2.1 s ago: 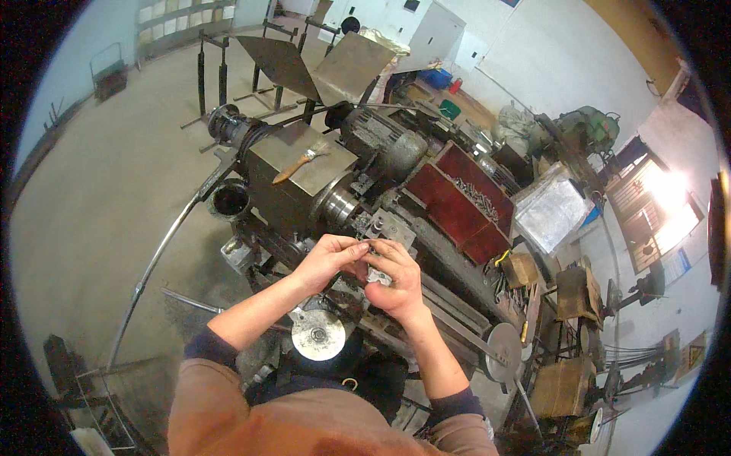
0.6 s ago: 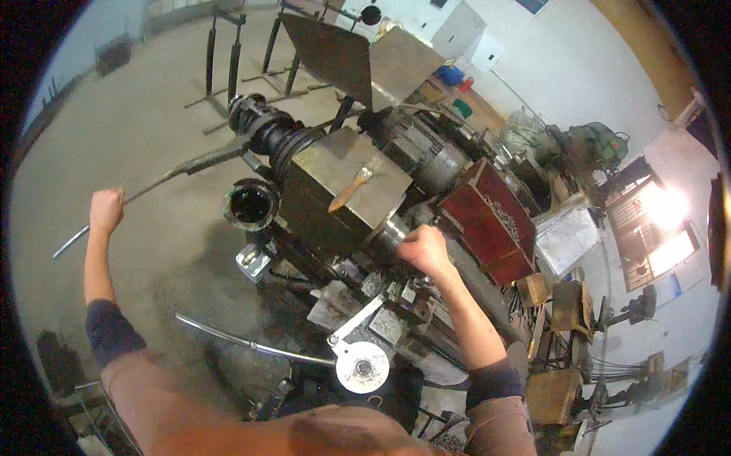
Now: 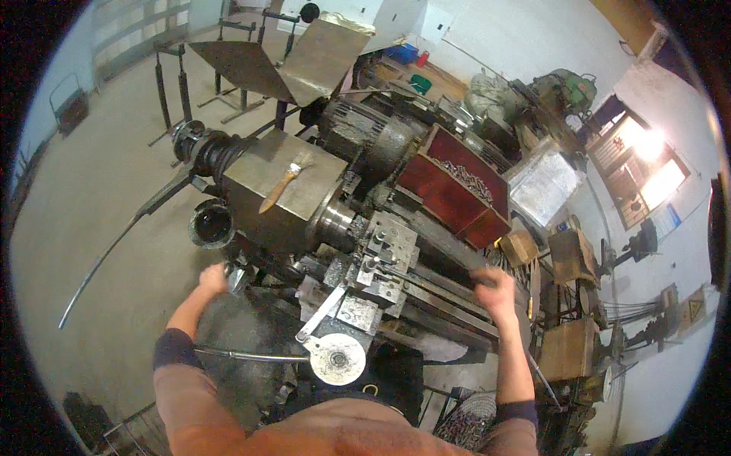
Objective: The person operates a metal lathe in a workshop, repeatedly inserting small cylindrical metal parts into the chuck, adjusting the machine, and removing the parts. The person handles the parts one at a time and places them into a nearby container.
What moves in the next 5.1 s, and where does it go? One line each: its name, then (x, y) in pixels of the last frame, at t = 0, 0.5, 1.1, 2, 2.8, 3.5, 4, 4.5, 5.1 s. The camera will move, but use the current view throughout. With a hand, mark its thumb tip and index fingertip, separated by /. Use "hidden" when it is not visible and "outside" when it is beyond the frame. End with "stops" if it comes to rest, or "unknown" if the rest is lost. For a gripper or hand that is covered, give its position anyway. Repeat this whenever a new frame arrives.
feed lever with pale disc: (251, 356) (251, 356) (246, 357) (246, 349) (272, 309) (280, 312) (273, 305) stops
feed lever with grey disc: (545, 382) (535, 366) (522, 379) (517, 387) (519, 384) (532, 375) (544, 382) stops
lathe tool slide: (383, 260) (383, 260) (394, 263) (403, 261) (400, 249) (402, 245) stops
left hand: (227, 282)/(224, 270) (193, 287)/(189, 272) (172, 316)/(169, 315) (161, 302)/(160, 297) (217, 245)/(209, 244) (220, 247)/(219, 246) (197, 266)/(190, 265) (227, 274)/(221, 273) (157, 244)/(156, 234)
right hand: (478, 289)/(476, 274) (534, 367)/(545, 357) (521, 397)/(523, 399) (510, 403)/(515, 403) (517, 400)/(519, 404) (531, 379)/(536, 382) (503, 391)/(521, 383) (492, 383)/(495, 378) (381, 250)/(380, 231)

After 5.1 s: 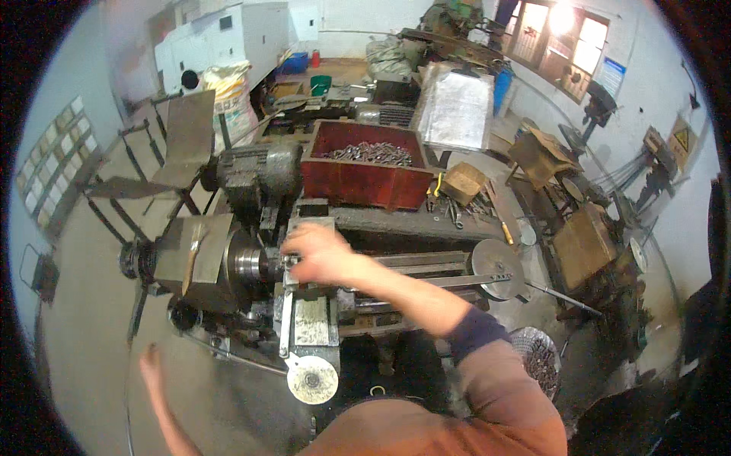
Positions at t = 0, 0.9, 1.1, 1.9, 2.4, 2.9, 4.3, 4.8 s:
long curved chuck lever: (131, 336) (161, 374) (160, 352) stops
small cylindrical metal part: hidden hidden (330, 308) (367, 322) (368, 315) (367, 313) hidden hidden
left hand: (154, 351)/(151, 344) (178, 403)/(170, 409) (215, 360)/(204, 347) (363, 330)/(366, 318) (365, 321)/(366, 313) (361, 320)/(362, 308) (236, 338)/(236, 326) (243, 336)/(239, 325)
right hand: (298, 269)/(291, 254) (289, 284)/(278, 272) (355, 337)/(337, 315) (388, 351)/(370, 331) (387, 345)/(370, 325) (389, 340)/(371, 318) (511, 371)/(513, 363) (503, 373)/(504, 363)

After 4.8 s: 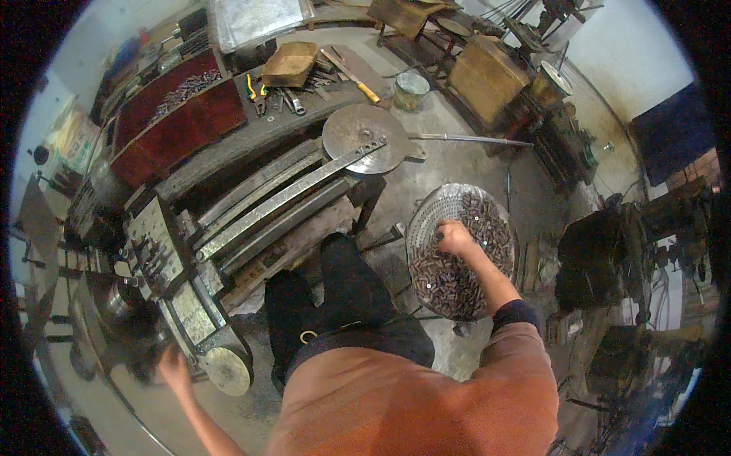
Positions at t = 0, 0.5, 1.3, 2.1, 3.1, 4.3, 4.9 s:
long curved chuck lever: (123, 401) (123, 401) (123, 401) (160, 430) (142, 437) stops
feed lever with pale disc: (177, 385) (177, 385) (177, 385) (177, 385) (177, 385) (181, 379) (197, 375)
feed lever with grey disc: (471, 139) (471, 139) (471, 139) hidden hidden (463, 133) (456, 169)
lathe tool slide: (154, 245) (154, 245) (154, 245) (154, 245) (154, 245) (170, 242) (161, 252)
small cylindrical metal part: (440, 236) (334, 232) (169, 310) (141, 278) hidden hidden hidden
left hand: (178, 355)/(170, 347) (195, 310)/(184, 294) (175, 327)/(174, 314) outside outside (151, 383)/(159, 382) (159, 370)/(160, 374)
right hand: (443, 243)/(439, 231) (363, 271)/(343, 239) (195, 310)/(175, 311) (151, 280)/(145, 273) (150, 278)/(144, 272) (469, 139)/(469, 133) (472, 188)/(478, 185)

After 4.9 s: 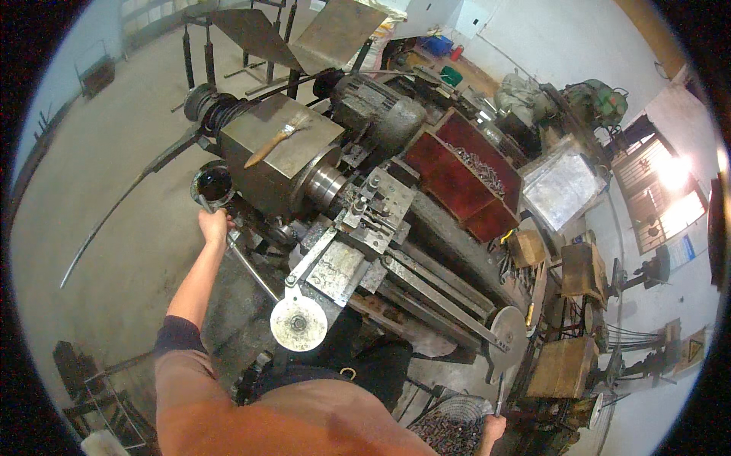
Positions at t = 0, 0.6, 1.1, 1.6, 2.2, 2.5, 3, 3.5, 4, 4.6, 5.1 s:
long curved chuck lever: (137, 182) (137, 182) (137, 182) (137, 182) (137, 182) (137, 182) (137, 182) (137, 182) (131, 181) (150, 224) (134, 236)
feed lever with pale disc: (248, 266) (249, 264) (236, 261) (209, 301) stops
feed lever with grey disc: (499, 399) (498, 400) (520, 399) (498, 402) (502, 401) (523, 387) (529, 392) stops
lathe tool slide: (373, 212) (380, 215) (384, 216) (370, 219) (375, 222) (381, 227) (363, 231) stops
left hand: (223, 208)/(217, 208) (224, 203)/(221, 204) (199, 208)/(202, 210) (156, 273)/(152, 271) (160, 266)/(155, 263) (157, 276)/(154, 277) (214, 236)/(209, 223) (215, 236)/(213, 228) (127, 175)/(126, 168) (144, 254)/(133, 267) (328, 219)/(343, 238)
right hand: (491, 417)/(494, 420) (489, 418)/(492, 420) (518, 398)/(522, 400) (489, 419)/(492, 427) (497, 414)/(501, 421) (522, 393)/(525, 397) (479, 398)/(492, 393) (491, 381)/(495, 374) (363, 205)/(358, 187) (348, 199)/(352, 192) (338, 267)/(328, 236)

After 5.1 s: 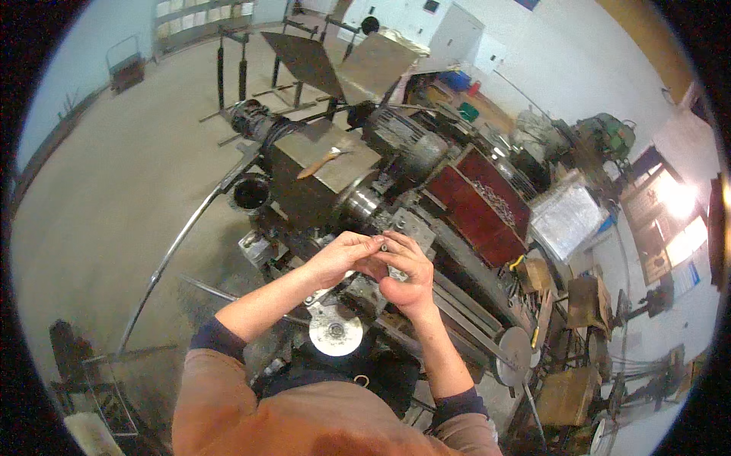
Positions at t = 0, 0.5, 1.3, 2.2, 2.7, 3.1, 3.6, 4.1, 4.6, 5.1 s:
long curved chuck lever: (183, 234) (183, 234) (195, 217) (165, 196) (162, 189) (180, 168) (183, 179) stops
feed lever with pale disc: (228, 296) (228, 296) (228, 296) (228, 296) (228, 296) (228, 296) (228, 296) (228, 296) (251, 305) (246, 307)
feed lever with grey disc: (535, 413) (535, 413) (535, 413) (535, 413) (535, 413) (535, 413) (535, 413) (535, 413) (532, 403) (511, 420)
lathe tool slide: (403, 237) (403, 237) (403, 237) (403, 237) (403, 237) (403, 237) (403, 237) (403, 237) (401, 252) (401, 252)
small cylindrical metal part: (384, 245) (376, 257) (373, 220) hidden hidden hidden hidden hidden hidden hidden
left hand: (378, 238)/(387, 256) (371, 262)/(363, 267) (179, 261)/(168, 259) (135, 221)/(135, 219) (126, 213)/(125, 212) (152, 186)/(152, 179) (254, 239)/(250, 233) (240, 235)/(242, 231) (197, 265)/(195, 264) (186, 272)/(186, 267)
right hand: (381, 280)/(376, 253) (382, 282)/(377, 268) (379, 228)/(376, 220) (385, 226)/(392, 222) (379, 224)/(383, 223) (396, 224)/(394, 206) (357, 384)/(352, 354) (498, 367)/(499, 344) (527, 409)/(531, 408) (504, 432)/(507, 438)

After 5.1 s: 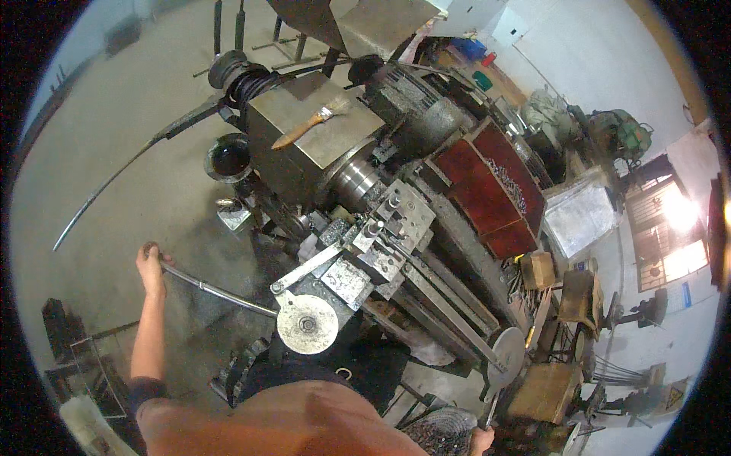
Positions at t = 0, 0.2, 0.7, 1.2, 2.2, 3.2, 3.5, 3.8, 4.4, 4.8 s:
long curved chuck lever: (142, 150) (142, 150) (142, 150) (142, 150) (142, 150) (142, 150) (142, 150) (142, 150) (138, 152) (142, 168)
feed lever with pale disc: (214, 290) (214, 290) (217, 287) (224, 285) (254, 261) (246, 240) stops
feed lever with grey disc: (491, 414) (486, 416) (486, 415) (500, 407) (492, 410) (519, 410) stops
lathe tool slide: (391, 231) (389, 234) (389, 231) (383, 226) (389, 212) (390, 225) stops
left hand: (155, 248)/(156, 242) (154, 244)/(154, 237) (157, 241)/(156, 230) (172, 234)/(176, 234) (227, 189)/(227, 190) (224, 210)/(217, 203) (235, 208)/(226, 208) (228, 216)/(224, 215) (157, 160)/(154, 150) (123, 181)/(120, 196)
right hand: (482, 424)/(485, 431) (474, 431)/(473, 431) (469, 430)/(470, 432) (494, 417)/(498, 423) (484, 420)/(486, 427) (466, 407)/(475, 403) (463, 401)/(467, 397) (477, 377)/(480, 369) (382, 216)/(383, 199) (368, 202)/(365, 194)

